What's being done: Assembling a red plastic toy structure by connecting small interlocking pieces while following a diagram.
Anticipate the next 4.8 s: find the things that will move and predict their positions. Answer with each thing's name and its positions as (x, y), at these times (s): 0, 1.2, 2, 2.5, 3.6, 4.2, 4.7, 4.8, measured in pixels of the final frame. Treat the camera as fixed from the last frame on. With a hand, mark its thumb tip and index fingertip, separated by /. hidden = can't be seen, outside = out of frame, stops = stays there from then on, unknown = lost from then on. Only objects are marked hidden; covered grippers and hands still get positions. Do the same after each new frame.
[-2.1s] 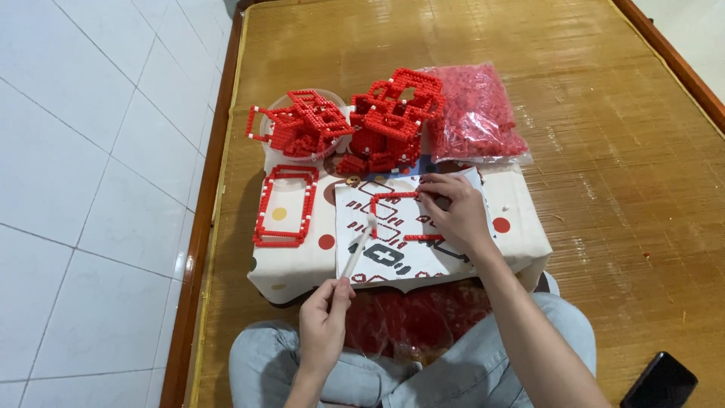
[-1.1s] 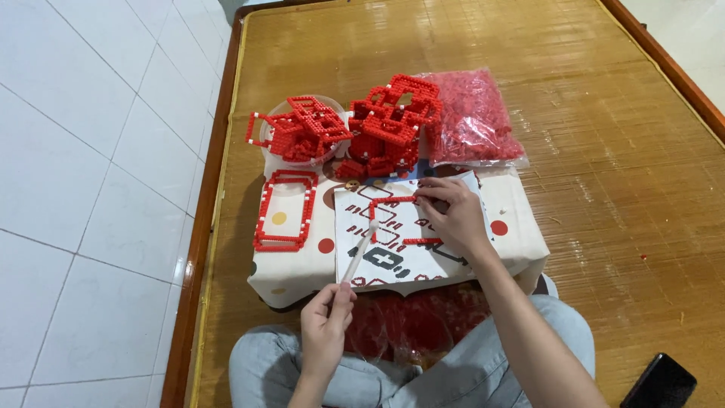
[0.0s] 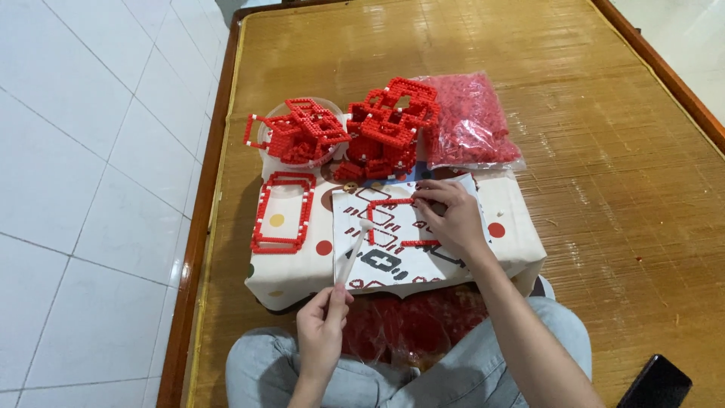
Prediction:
small white plastic hammer: (356, 250) (351, 250) (357, 255) (269, 233) (280, 232) stops
open red brick frame: (397, 202) (398, 202) (397, 202) (400, 201) (409, 192) (394, 152) (384, 143) (385, 141)
left hand: (340, 287)/(354, 305) (339, 291)/(351, 309) (344, 291)/(357, 313) (268, 262)/(287, 276) (361, 234)/(361, 229) (355, 196)/(364, 194) (351, 188)/(357, 188) (353, 189)/(358, 189)
right hand: (416, 201)/(413, 195) (417, 200)/(414, 194) (417, 201)/(413, 194) (420, 201)/(416, 195) (431, 195)/(425, 185) (463, 173)/(440, 182) (499, 165)/(460, 176) (513, 158)/(494, 171)

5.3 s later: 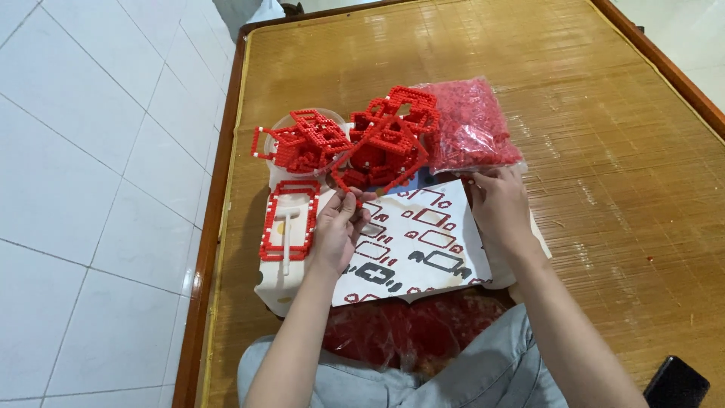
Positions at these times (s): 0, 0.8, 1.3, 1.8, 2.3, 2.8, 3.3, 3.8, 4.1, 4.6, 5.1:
open red brick frame: (377, 138) (343, 126) (345, 127) (333, 127) (338, 127) (378, 149) (378, 145) (390, 147) stops
tiny white connector piece: hidden (487, 185) (406, 217) (410, 217) (411, 215) (419, 214) (385, 203) (385, 205) (386, 207) hidden hidden
left hand: (349, 194)/(357, 194) (322, 193)/(333, 189) (322, 195)/(334, 190) (317, 195)/(330, 189) (320, 194)/(332, 190) (352, 200)/(362, 194) (373, 204)/(377, 198) (383, 209)/(382, 200) stops
right hand: (472, 186)/(468, 178) (473, 184)/(476, 180) (418, 228)/(405, 219) (426, 226)/(411, 221) (425, 223)/(413, 215) (427, 219)/(419, 214) (399, 211)/(389, 203) (391, 212)/(385, 205) stops

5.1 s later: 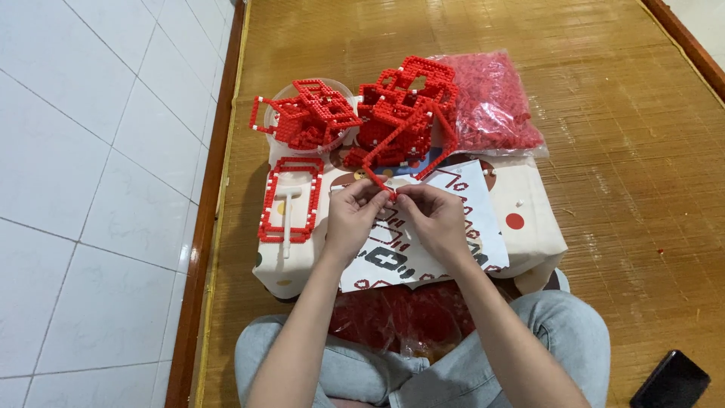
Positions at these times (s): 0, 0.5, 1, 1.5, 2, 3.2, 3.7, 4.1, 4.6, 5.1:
right hand: (400, 197)/(393, 188) (400, 198)/(394, 189) (400, 197)/(394, 189) (398, 198)/(393, 191) (397, 200)/(394, 195) (401, 197)/(396, 191) (400, 200)/(396, 193) (398, 200)/(396, 194) (397, 198)/(396, 190) (456, 168)/(455, 158)

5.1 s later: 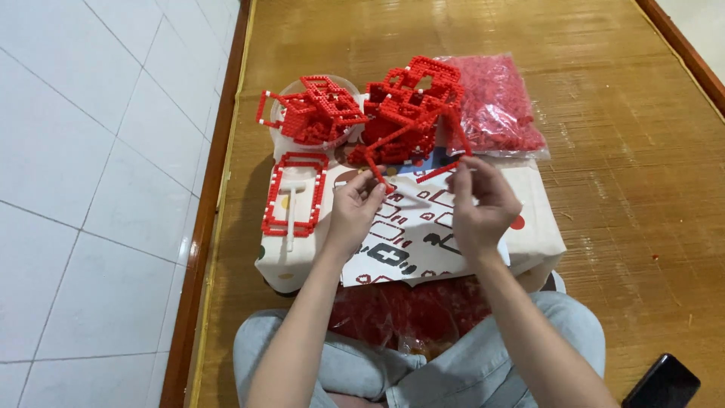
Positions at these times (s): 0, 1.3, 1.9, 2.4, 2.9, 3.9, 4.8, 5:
small white plastic hammer: (291, 214) (291, 214) (292, 215) (311, 212) (371, 232) stops
open red brick frame: (412, 134) (418, 171) stops
left hand: (383, 187)/(383, 169) (368, 209)/(367, 198) (306, 230)/(285, 222) (309, 234)/(305, 221) (361, 263)/(355, 243) stops
right hand: (461, 166)/(460, 156) (474, 156)/(466, 157) (457, 158)/(455, 160) (445, 164)/(447, 162) (435, 179)/(439, 168) stops

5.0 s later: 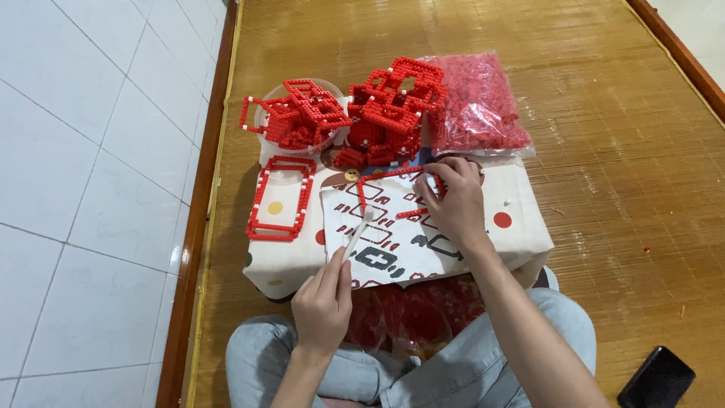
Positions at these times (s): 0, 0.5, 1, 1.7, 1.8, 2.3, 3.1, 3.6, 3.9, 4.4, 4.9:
small white plastic hammer: (357, 233) (354, 233) (357, 235) (356, 236) (355, 234) (353, 231) (362, 235) (362, 238) (291, 217) (281, 218) (285, 210)
left hand: (349, 267)/(343, 249) (346, 270)/(340, 249) (349, 270)/(342, 251) (349, 270)/(343, 251) (348, 269)/(341, 249) (348, 269)/(338, 250) (355, 271)/(346, 251) (356, 272)/(348, 252) (294, 245)/(285, 228) (281, 234)/(277, 224) (309, 213)/(299, 205)
right hand: (419, 180)/(424, 168) (419, 179)/(423, 169) (419, 180)/(424, 167) (419, 180)/(424, 169) (419, 179)/(424, 169) (420, 180)/(423, 169) (440, 176)/(430, 168) stops

